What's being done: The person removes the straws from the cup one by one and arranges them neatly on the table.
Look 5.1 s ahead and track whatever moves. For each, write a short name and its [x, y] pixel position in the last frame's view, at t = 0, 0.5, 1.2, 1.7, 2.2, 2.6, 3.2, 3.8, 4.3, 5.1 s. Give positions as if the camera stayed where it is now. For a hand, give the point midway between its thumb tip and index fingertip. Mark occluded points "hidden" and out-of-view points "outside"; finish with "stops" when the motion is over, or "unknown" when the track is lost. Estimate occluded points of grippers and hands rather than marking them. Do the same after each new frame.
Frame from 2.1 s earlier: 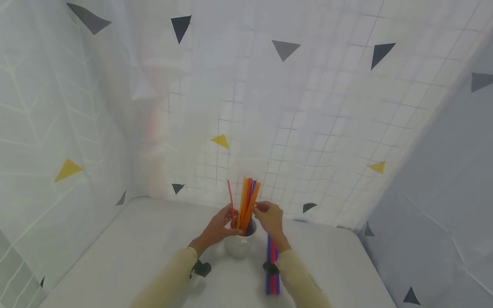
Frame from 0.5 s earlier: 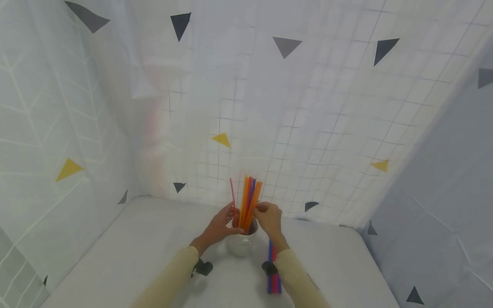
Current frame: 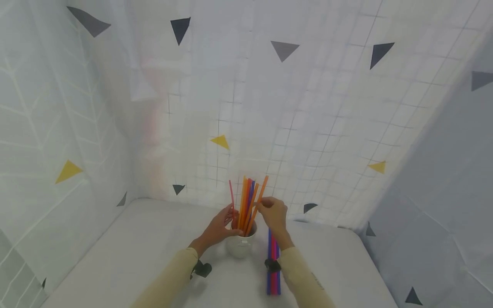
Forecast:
orange straw: [257, 206] [265, 199] [284, 193] [285, 215] [286, 234] [285, 247] [284, 255] [283, 258] stops
right hand: [263, 201] [275, 190] [293, 184] [293, 203] [292, 220] [291, 232] [290, 240] stops

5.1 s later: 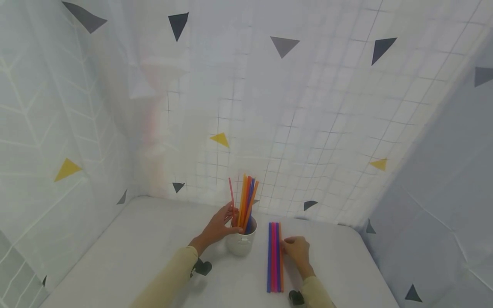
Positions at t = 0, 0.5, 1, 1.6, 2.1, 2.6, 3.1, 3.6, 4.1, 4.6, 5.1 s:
orange straw: [251, 208] [251, 208] [251, 208] [251, 208] [251, 208] [251, 208] [251, 208] [253, 205] [260, 199] [272, 193] [282, 201]
right hand: [289, 242] [289, 232] [282, 212] [266, 202] [258, 202] [255, 204] [256, 204] [259, 200] [269, 189] [282, 181] [290, 187]

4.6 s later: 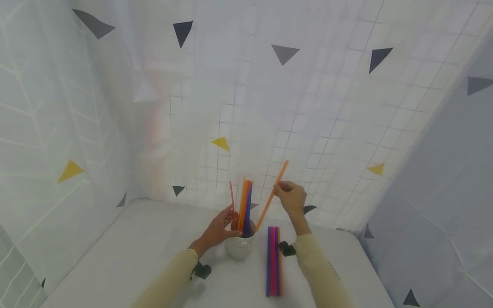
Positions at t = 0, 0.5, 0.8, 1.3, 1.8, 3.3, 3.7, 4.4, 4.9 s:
orange straw: [272, 196] [281, 204] [281, 213] [287, 230] [288, 245] [286, 260] stops
right hand: [282, 184] [290, 190] [291, 200] [294, 215] [294, 228] [291, 244] [290, 247] [291, 244] [285, 225]

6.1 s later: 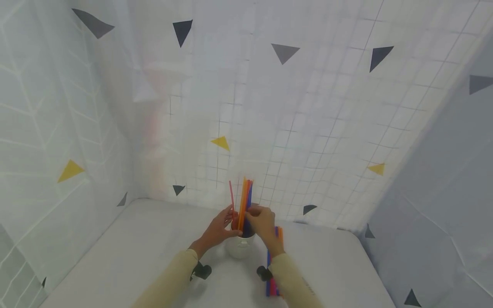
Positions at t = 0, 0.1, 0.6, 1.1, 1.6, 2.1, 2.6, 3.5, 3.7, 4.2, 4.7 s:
orange straw: [243, 208] [243, 208] [242, 209] [243, 208] [248, 204] [254, 197] [273, 188] [288, 218] [290, 228] [290, 245] [290, 255]
right hand: [251, 211] [250, 212] [248, 215] [248, 214] [252, 208] [259, 197] [278, 187] [295, 213] [296, 221] [297, 237] [296, 246]

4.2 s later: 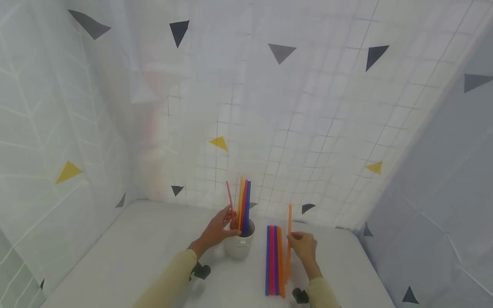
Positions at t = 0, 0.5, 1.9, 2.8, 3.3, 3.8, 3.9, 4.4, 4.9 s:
orange straw: [289, 244] [289, 254] [286, 260] stops
right hand: [296, 236] [295, 245] [293, 252] [291, 245] [286, 226] [271, 208] [268, 206] [257, 205] [252, 208]

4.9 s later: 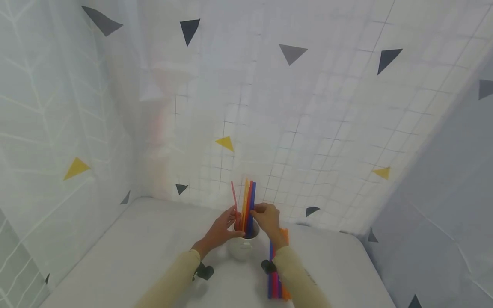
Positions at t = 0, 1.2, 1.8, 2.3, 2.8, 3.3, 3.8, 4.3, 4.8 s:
blue straw: [252, 210] [254, 208] [260, 201] [270, 195] [285, 199] [290, 221] [294, 238] [294, 251] [294, 260]
right hand: [257, 209] [258, 206] [266, 196] [277, 186] [292, 191] [298, 209] [300, 225] [300, 239] [301, 248]

